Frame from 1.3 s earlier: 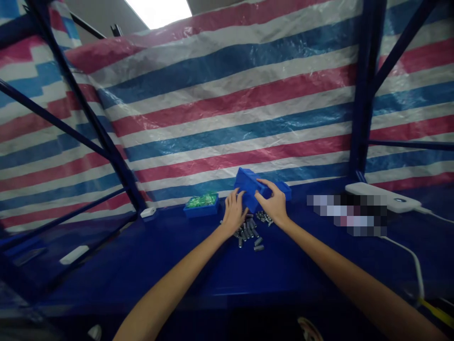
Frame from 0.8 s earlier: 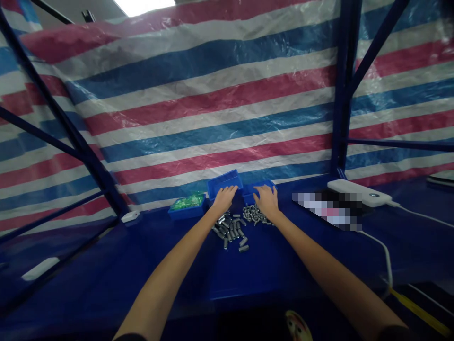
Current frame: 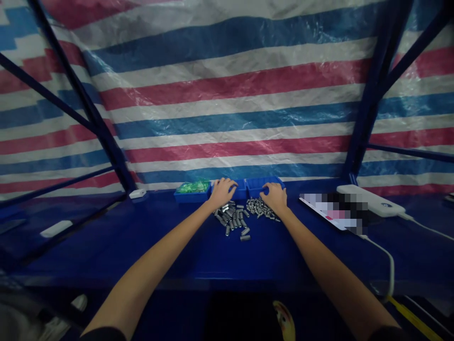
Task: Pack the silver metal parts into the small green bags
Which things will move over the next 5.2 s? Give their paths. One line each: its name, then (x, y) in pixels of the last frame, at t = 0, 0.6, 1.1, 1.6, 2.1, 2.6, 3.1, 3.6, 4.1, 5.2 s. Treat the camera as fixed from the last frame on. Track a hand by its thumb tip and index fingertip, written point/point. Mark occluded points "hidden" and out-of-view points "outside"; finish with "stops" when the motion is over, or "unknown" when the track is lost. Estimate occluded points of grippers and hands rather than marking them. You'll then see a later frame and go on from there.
blue plastic bin: (192, 194) (186, 200) (183, 213) (192, 214) (189, 202) (198, 177) (189, 181) (193, 189) stops
bunch of small green bags: (193, 187) (185, 193) (187, 197) (182, 205) (171, 214) (189, 219) stops
left hand: (234, 188)/(236, 187) (201, 207)/(204, 208) (195, 209)/(201, 203) (186, 203)/(184, 191) (184, 215)/(186, 207) (189, 222)/(188, 213) (193, 195)/(200, 190) (200, 196)/(205, 193) (230, 247)/(239, 220) (253, 197)/(251, 192)
right hand: (264, 192)/(262, 189) (261, 191)/(261, 183) (214, 196)/(209, 201) (192, 202)/(196, 196) (182, 222)/(183, 205) (199, 192)/(198, 176) (207, 178)/(211, 162) (255, 189)/(254, 187) (256, 192)/(253, 185) (252, 189)/(249, 189)

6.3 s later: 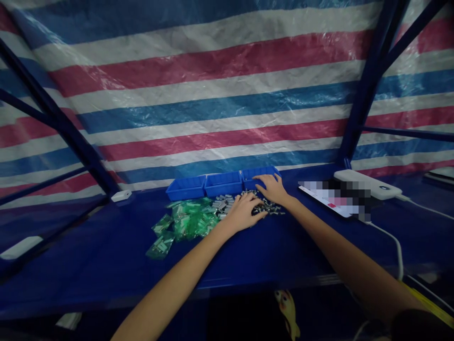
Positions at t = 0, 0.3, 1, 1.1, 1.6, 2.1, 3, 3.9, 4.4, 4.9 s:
left hand: (268, 214)/(265, 207) (268, 216)/(267, 209) (255, 205)/(254, 204) (252, 202)/(252, 200) (245, 188)/(248, 194) (245, 190)/(248, 194) (247, 198)/(248, 194) (241, 186)/(244, 192) (246, 188)/(248, 196) (248, 194)/(248, 195)
right hand: (258, 185)/(253, 179) (257, 186)/(253, 179) (250, 196)/(252, 195) (251, 194)/(251, 193) (245, 185)/(243, 189) (246, 184)/(245, 187) (255, 196)/(254, 193) (243, 185)/(241, 188) (246, 183)/(249, 185) (259, 175)/(259, 172)

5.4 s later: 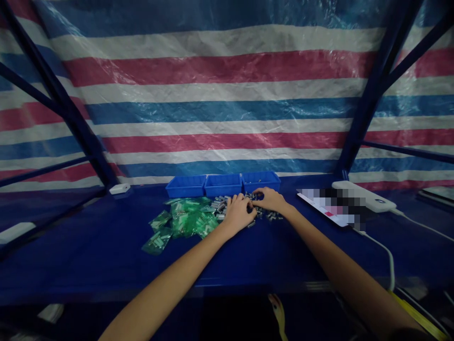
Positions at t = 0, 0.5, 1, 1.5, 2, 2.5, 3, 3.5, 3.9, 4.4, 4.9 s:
left hand: (255, 210)/(251, 210) (253, 206)/(252, 206) (242, 187)/(241, 195) (240, 185)/(242, 192) (239, 187)/(242, 195) (239, 188)/(241, 194) (238, 190)/(241, 194) (239, 189)/(242, 196) (237, 185)/(242, 192) (238, 186)/(244, 192) (244, 193)/(247, 201)
right hand: (251, 202)/(252, 195) (252, 200)/(251, 199) (242, 192)/(239, 189) (243, 191)/(240, 188) (243, 189)/(240, 189) (260, 179)/(259, 181) (262, 178)/(262, 178) (254, 180)/(252, 182) (240, 190)/(240, 191) (240, 190)/(238, 191) (260, 178)/(258, 176)

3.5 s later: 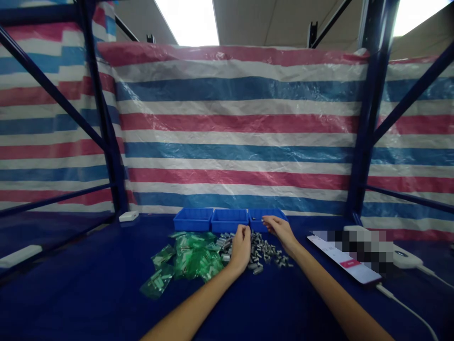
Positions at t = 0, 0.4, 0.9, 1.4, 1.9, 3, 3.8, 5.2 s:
left hand: (248, 226)/(251, 234) (246, 222)/(251, 230) (247, 223)/(253, 230) (253, 231)/(256, 240) (257, 247)/(259, 244) (249, 227)/(250, 233) stops
right hand: (263, 218)/(261, 220) (250, 227)/(250, 229) (250, 228)/(247, 229) (270, 216)/(267, 213) (257, 240)/(259, 235) (257, 224)/(255, 226) (249, 231)/(247, 230) (252, 226)/(249, 224)

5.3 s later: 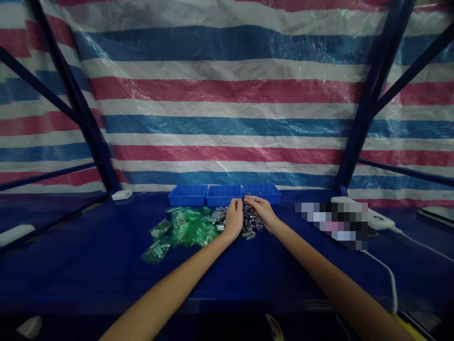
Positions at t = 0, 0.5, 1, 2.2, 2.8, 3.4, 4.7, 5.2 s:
right hand: (245, 199)/(243, 198) (259, 194)/(258, 193) (249, 209)/(248, 204) (249, 214)/(246, 212) (248, 206)/(247, 204) (249, 216)/(247, 211) (243, 199)/(242, 202) (247, 197)/(247, 201)

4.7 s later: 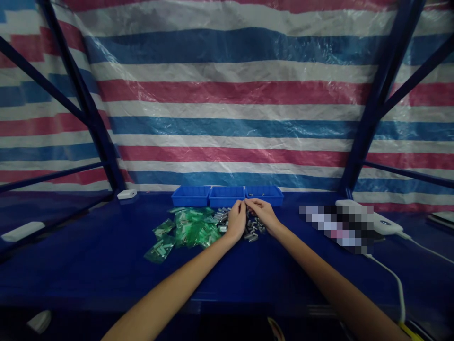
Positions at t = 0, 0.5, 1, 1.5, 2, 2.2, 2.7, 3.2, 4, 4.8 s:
left hand: (244, 201)/(247, 208) (244, 202)/(247, 208) (245, 203)/(247, 209) (244, 203)/(248, 209) (244, 203)/(247, 209) (244, 203)/(248, 209) (244, 202)/(247, 208) (242, 198)/(245, 207) (252, 211)/(256, 217) (267, 231)/(266, 228)
right hand: (245, 201)/(245, 203) (250, 199)/(250, 202) (256, 199)/(258, 201) (262, 193)/(261, 192) (250, 214)/(250, 207) (251, 217)/(249, 210) (253, 216)/(250, 214) (248, 207)/(246, 201) (252, 200)/(251, 197) (258, 202)/(257, 202)

